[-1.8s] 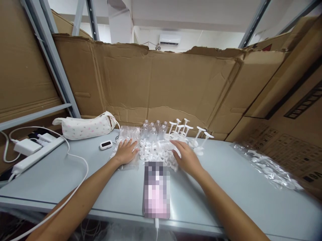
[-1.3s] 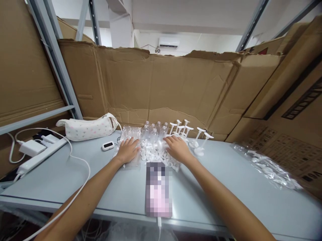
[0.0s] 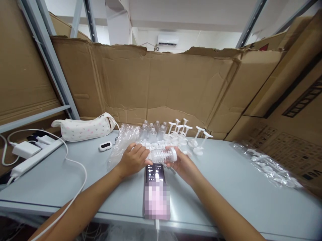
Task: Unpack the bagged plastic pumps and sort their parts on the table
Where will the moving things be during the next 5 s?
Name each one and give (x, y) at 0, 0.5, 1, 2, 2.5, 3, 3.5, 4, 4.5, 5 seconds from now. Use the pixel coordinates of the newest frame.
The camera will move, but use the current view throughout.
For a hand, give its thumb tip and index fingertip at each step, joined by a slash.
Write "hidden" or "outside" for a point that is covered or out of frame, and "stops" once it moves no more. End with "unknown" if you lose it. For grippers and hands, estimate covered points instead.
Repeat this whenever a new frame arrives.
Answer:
clear pump barrel: (161, 155) (162, 158) (161, 153) (162, 151) (164, 148) (164, 148) (166, 148) (166, 148) (169, 145) (163, 151)
white pump plunger: (175, 155) (182, 156) (181, 152) (182, 152) (184, 150) (183, 149) (186, 148) (188, 149) (188, 145) (180, 150)
small white nozzle tip: (149, 156) (149, 160) (145, 153) (147, 152) (147, 149) (147, 148) (153, 147) (150, 149) (152, 148) hidden
left hand: (152, 163)/(148, 155) (151, 158)/(147, 167) (150, 156)/(149, 151) (151, 154)/(150, 151) (151, 152)/(151, 148) (151, 149)/(151, 147) (153, 145)/(151, 155) (153, 142)/(147, 158) (153, 152)/(155, 145) (159, 161)/(159, 146)
right hand: (175, 146)/(166, 149) (178, 152)/(167, 151) (178, 147)/(169, 145) (180, 145)/(170, 144) (182, 144)/(173, 142) (182, 143)/(173, 141) (183, 142)/(174, 140) (185, 145)/(177, 140) (185, 140)/(180, 137) (178, 145)/(173, 144)

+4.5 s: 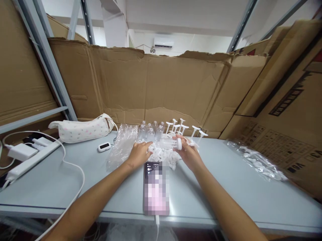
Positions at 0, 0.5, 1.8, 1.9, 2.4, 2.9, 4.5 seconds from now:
clear pump barrel: (167, 144) (161, 150) (135, 131) (137, 130) (144, 130) (146, 130) (142, 130)
white pump plunger: (185, 144) (177, 148) (207, 134) (211, 134) (202, 135) (199, 137) (190, 138)
left hand: (151, 151)/(154, 144) (158, 159)/(157, 145) (142, 135)/(138, 127) (141, 134)/(140, 127) (147, 134)/(146, 127) (149, 133)/(148, 126) (142, 150)/(145, 148)
right hand: (182, 139)/(177, 136) (175, 143)/(170, 143) (206, 132)/(204, 133) (209, 132)/(207, 132) (199, 134)/(198, 135) (196, 135)/(195, 136) (233, 138)/(231, 138)

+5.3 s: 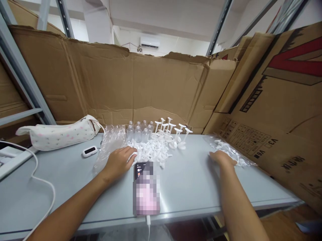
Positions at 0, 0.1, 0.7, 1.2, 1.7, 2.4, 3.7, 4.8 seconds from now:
clear plastic bag: (230, 152) (226, 155) (215, 167) (233, 156) (162, 151) (146, 153) (155, 146) (172, 137)
clear pump with white plunger: hidden hidden (213, 164) (238, 157) (163, 154) (148, 154) (146, 144) (134, 137)
clear pump with white plunger: hidden hidden (215, 159) (235, 144) (166, 144) (156, 148) (167, 144) (179, 138)
left hand: (134, 155)/(136, 152) (134, 154)/(135, 152) (134, 155)/(135, 153) (139, 158)/(143, 153) (136, 157)/(142, 150) (137, 162)/(143, 147) (129, 145)/(131, 138) (121, 139)/(119, 137)
right hand: (211, 152)/(213, 155) (210, 157)/(211, 161) (217, 168)/(222, 166) (239, 165)/(245, 162) (174, 158)/(175, 146) (153, 161)/(152, 149) (153, 161)/(150, 153) (185, 134)/(183, 129)

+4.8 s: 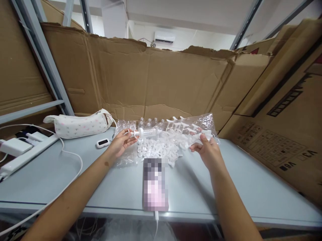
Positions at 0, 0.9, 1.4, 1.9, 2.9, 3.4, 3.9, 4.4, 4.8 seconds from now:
clear plastic bag: (189, 136) (204, 129) (208, 126) (216, 123) (191, 129) (159, 172) (154, 171) (158, 157) (155, 142)
clear pump with white plunger: (146, 133) (148, 136) (149, 136) (155, 139) (160, 142) hidden hidden hidden hidden
clear pump with white plunger: (194, 139) (201, 134) (178, 140) (178, 140) (178, 140) hidden hidden hidden hidden
left hand: (133, 134)/(131, 132) (137, 136)/(135, 135) (137, 136)/(135, 135) (145, 139)/(143, 138) (150, 148)/(152, 138) (147, 141)/(150, 130) (153, 149)/(156, 138) (152, 152)/(155, 137) (150, 149)/(153, 139)
right hand: (201, 134)/(198, 130) (226, 132)/(219, 125) (229, 132)/(222, 125) (244, 135)/(231, 125) (210, 134)/(205, 130) (177, 143)/(173, 137) (169, 150)/(164, 139) (169, 151)/(167, 137) (166, 154)/(161, 143)

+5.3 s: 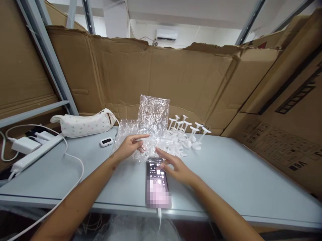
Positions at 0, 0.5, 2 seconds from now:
clear plastic bag: (152, 126) (154, 129) (166, 123)
right hand: (161, 165)/(156, 148) (160, 168)/(155, 148) (169, 151)/(165, 142)

